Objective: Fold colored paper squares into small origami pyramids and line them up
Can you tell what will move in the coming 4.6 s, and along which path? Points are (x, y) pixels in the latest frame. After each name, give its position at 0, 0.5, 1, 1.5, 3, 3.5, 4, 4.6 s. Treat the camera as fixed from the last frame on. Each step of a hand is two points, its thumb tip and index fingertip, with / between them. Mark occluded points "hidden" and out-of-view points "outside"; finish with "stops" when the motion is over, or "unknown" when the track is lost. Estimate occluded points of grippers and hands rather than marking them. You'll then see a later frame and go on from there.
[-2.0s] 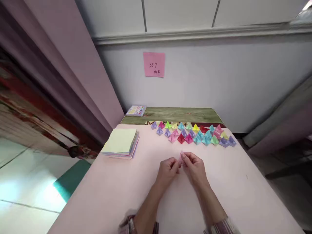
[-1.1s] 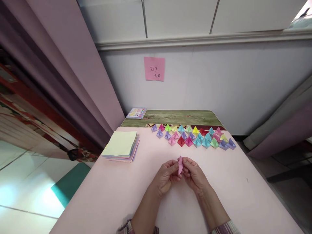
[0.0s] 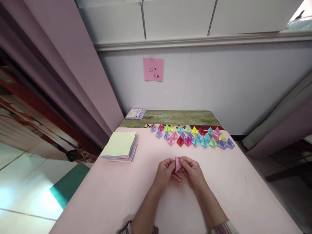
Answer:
pink origami pyramid: (177, 164) (171, 160) (172, 159) (174, 160) (177, 162) (175, 163) (175, 169) (172, 163)
left hand: (179, 161)/(181, 166) (174, 159)/(171, 159) (173, 159)/(174, 157) (177, 160)/(174, 158) (178, 164)/(177, 160) (176, 161)/(175, 158) (177, 162)/(176, 165) (172, 160)/(172, 163)
right hand: (181, 159)/(177, 161) (176, 162)/(178, 158) (181, 164)/(176, 159) (177, 161)/(176, 162) (180, 162)/(179, 160) (178, 161)/(178, 162) (177, 163)/(178, 156) (175, 166)/(174, 166)

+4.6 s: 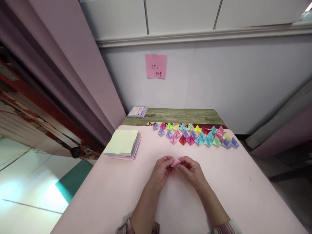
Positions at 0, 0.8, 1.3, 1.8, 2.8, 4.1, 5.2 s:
left hand: (175, 159)/(174, 162) (178, 160)/(175, 154) (179, 159)/(177, 164) (170, 156)/(170, 154) (173, 160)/(176, 158) (173, 166)/(179, 168) (176, 167)/(179, 166)
right hand: (178, 165)/(177, 165) (179, 163)/(178, 166) (180, 161)/(179, 162) (185, 162)/(185, 153) (186, 158)/(186, 158) (186, 166)/(180, 166) (183, 166)/(180, 166)

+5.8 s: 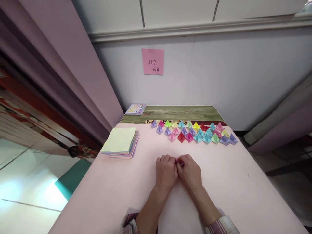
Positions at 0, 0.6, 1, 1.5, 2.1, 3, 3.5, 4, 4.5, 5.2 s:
pink origami pyramid: (177, 162) (178, 161) (179, 162) (179, 161) (161, 139) stops
left hand: (174, 163)/(177, 163) (175, 163)/(178, 162) (175, 163)/(180, 162) (176, 161)/(180, 162) (159, 142)/(160, 145) (158, 158)/(160, 159) outside/(170, 213) outside/(176, 214) (156, 212)/(154, 194) (129, 149)/(124, 143)
right hand: (180, 162)/(178, 164) (181, 162)/(179, 157) (184, 162)/(182, 163) (183, 161)/(182, 164) (187, 154)/(186, 157) (187, 153)/(185, 156) (192, 170)/(189, 167) (181, 195)/(180, 170) (181, 197)/(178, 175) (180, 196)/(178, 175)

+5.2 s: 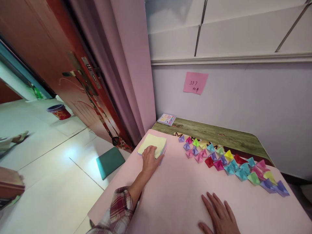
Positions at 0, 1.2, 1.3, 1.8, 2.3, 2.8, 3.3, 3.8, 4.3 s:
pale yellow paper square: (153, 144) (153, 144) (153, 144) (153, 144) (154, 144) (154, 144) (154, 144) (191, 170) (193, 186)
left hand: (162, 155)/(158, 148) (160, 155)/(156, 150) (160, 155)/(156, 150) (159, 154)/(155, 149) (159, 153)/(155, 149) (159, 156)/(155, 151) (155, 151)/(153, 151) (185, 182)/(190, 186) (183, 202)/(193, 193)
right hand: (202, 221)/(202, 198) (203, 223)/(203, 198) (203, 223)/(203, 198) (203, 222)/(203, 198) (203, 222)/(203, 198) (203, 222)/(203, 199) (203, 222)/(203, 199) (214, 214)/(222, 195) (206, 214)/(204, 192)

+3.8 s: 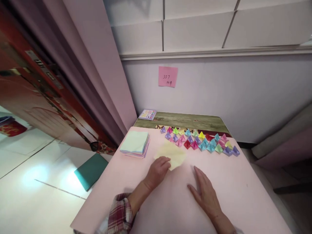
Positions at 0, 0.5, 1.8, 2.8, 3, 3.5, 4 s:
pale yellow paper square: (171, 155) (175, 168) (176, 170) (179, 160) (177, 158) (183, 157) (184, 168)
left hand: (166, 166)/(170, 168) (166, 183)/(174, 173) (168, 172)/(167, 162) (181, 162)/(182, 161) (177, 161)/(178, 158) (182, 163)/(186, 161) (190, 171)/(187, 164)
right hand: (191, 185)/(195, 168) (186, 187)/(182, 170) (181, 173)/(186, 167) (191, 166)/(192, 154) (197, 172)/(196, 156) (196, 171)/(197, 171) (190, 170)/(189, 165)

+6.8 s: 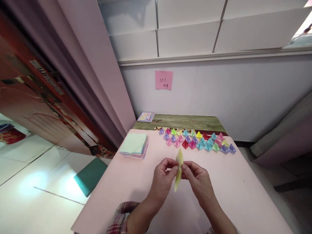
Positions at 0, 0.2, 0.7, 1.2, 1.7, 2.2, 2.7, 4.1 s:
pale yellow paper square: (179, 169) (179, 169) (180, 167) (182, 165) (185, 163) (181, 170) (178, 177) (179, 169)
left hand: (179, 166)/(178, 167) (180, 166)/(178, 167) (180, 165)/(179, 166) (179, 166)/(180, 167) (181, 174)/(186, 170) (176, 161)/(180, 161) (176, 162)/(179, 165) (176, 165)/(174, 158)
right hand: (182, 165)/(179, 166) (184, 165)/(180, 166) (181, 169)/(181, 165) (183, 167)/(182, 162) (185, 167)/(183, 163) (187, 168)/(184, 170) (186, 172)/(180, 167) (185, 164)/(186, 166)

